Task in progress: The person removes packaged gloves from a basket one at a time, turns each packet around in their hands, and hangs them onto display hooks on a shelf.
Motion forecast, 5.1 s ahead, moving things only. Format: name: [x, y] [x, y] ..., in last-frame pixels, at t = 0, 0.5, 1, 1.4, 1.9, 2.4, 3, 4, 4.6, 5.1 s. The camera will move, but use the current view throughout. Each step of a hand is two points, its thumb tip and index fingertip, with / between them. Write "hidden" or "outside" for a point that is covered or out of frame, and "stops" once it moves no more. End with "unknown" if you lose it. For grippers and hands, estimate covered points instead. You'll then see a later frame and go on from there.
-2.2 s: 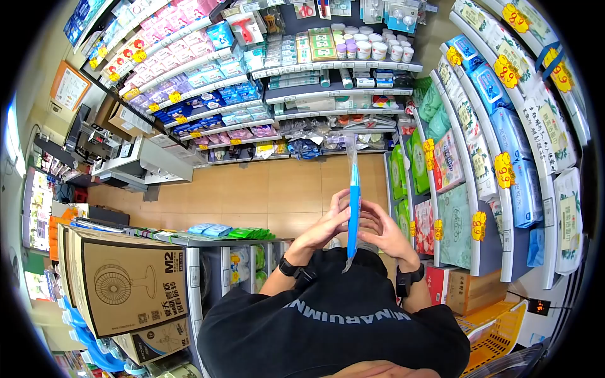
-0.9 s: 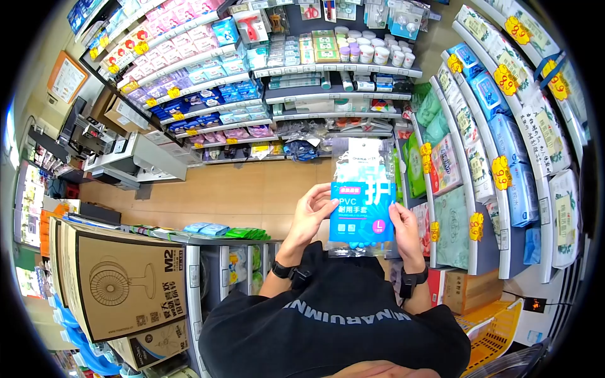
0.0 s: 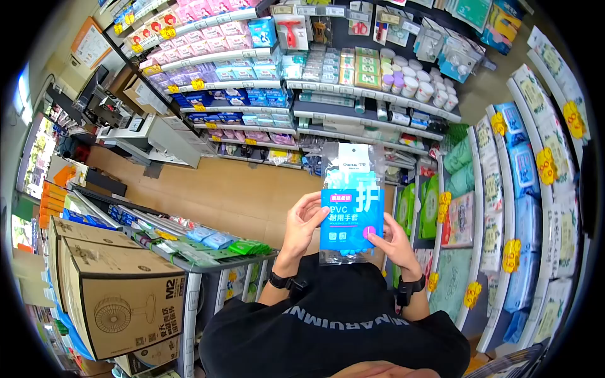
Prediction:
packet of blue PVC gloves: [352, 205] [355, 129] [361, 88] [336, 61] [304, 3] outside outside outside outside outside
left hand: [327, 209]/[325, 194] [334, 130]/[331, 117] [344, 111]/[333, 92] [321, 93]/[307, 74] [289, 31]/[276, 17] outside outside outside outside [281, 4]/outside
right hand: [369, 236]/[369, 214] [373, 166]/[375, 142] [376, 119]/[379, 103] [353, 85]/[354, 70] [318, 16]/outside outside outside outside outside outside

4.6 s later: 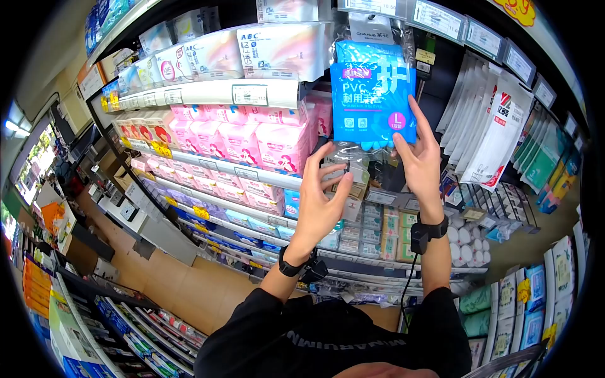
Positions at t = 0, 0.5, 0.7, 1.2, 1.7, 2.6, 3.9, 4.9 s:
packet of blue PVC gloves: [372, 87] [369, 75] [365, 73] [376, 80] stops
left hand: [350, 176]/[331, 144] [356, 199]/[352, 178] [356, 202]/[351, 181] [352, 226]/[351, 209] [355, 288]/[355, 274] [384, 366]/[386, 355] outside unknown
right hand: [396, 135]/[409, 100] [387, 111]/[399, 82] [379, 113]/[397, 82] [387, 229]/[397, 184] [410, 301]/[415, 273] [436, 366]/[441, 348] outside unknown

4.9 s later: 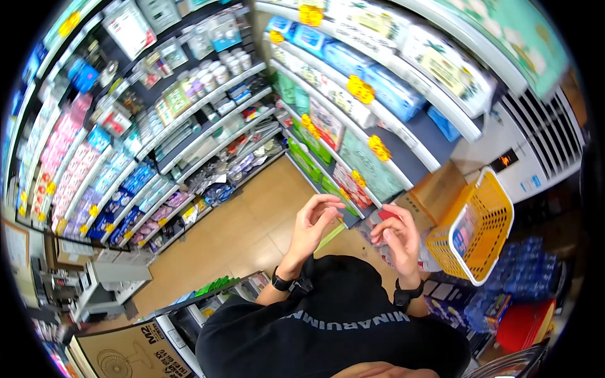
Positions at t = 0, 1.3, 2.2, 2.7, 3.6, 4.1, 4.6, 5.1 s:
packet of pink PVC gloves: [464, 230] [473, 243] [473, 245] [497, 242] [486, 240] [386, 248] [246, 222] [211, 209]
left hand: [335, 209]/[338, 199] [471, 232]/[462, 223] [461, 238]/[457, 232] [484, 227]/[480, 225] [442, 233]/[441, 229] [336, 249]/[330, 233] [237, 232]/[233, 216] [216, 220]/[225, 203]
right hand: [385, 230]/[386, 206] [496, 286]/[500, 275] [494, 287]/[499, 276] [491, 283]/[496, 272] [468, 246]/[471, 230] [398, 234]/[395, 214] [302, 215]/[299, 191] [266, 211]/[267, 188]

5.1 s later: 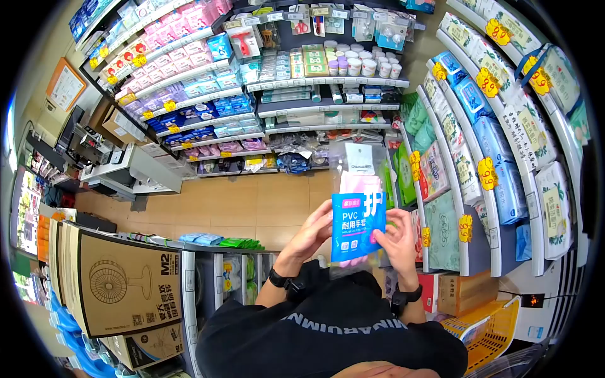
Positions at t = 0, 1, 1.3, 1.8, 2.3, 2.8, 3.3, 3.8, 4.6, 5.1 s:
packet of pink PVC gloves: [359, 211] [355, 209] [349, 200] [350, 198] [343, 197] [341, 199] [343, 203] [343, 205] [342, 218] [339, 210]
left hand: [332, 212]/[343, 199] [335, 210]/[331, 196] [324, 206]/[323, 196] [320, 203]/[321, 193] [312, 203]/[315, 192] [306, 203]/[312, 194] [309, 206]/[315, 197] [310, 210]/[315, 200] [335, 230]/[340, 215] [331, 226]/[320, 201]
right hand: [377, 232]/[389, 212] [384, 216]/[381, 204] [375, 221]/[379, 199] [376, 218]/[383, 197] [371, 222]/[380, 198] [369, 223]/[376, 202] [371, 227]/[378, 206] [370, 228]/[377, 208] [347, 240]/[351, 216] [366, 228]/[362, 213]

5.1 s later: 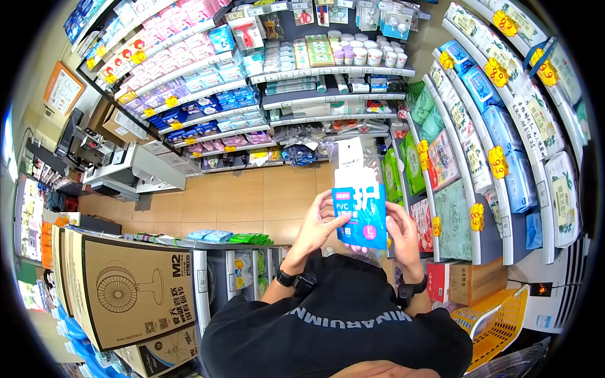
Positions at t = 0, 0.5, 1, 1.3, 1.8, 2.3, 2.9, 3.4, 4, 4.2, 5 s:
packet of pink PVC gloves: [358, 201] [352, 200] [332, 171] [301, 133] [279, 79] [251, 33] outside outside outside outside outside
left hand: [350, 218]/[336, 192] [331, 210]/[326, 193] [312, 186]/[306, 171] [286, 149]/[279, 138] [266, 99]/[256, 91] [242, 55]/[228, 47] [215, 3]/outside outside outside outside outside
right hand: [387, 218]/[381, 204] [374, 223]/[378, 202] [353, 194]/[358, 176] [325, 152]/[327, 133] [303, 100]/[305, 84] [275, 51]/[277, 38] outside outside outside outside outside

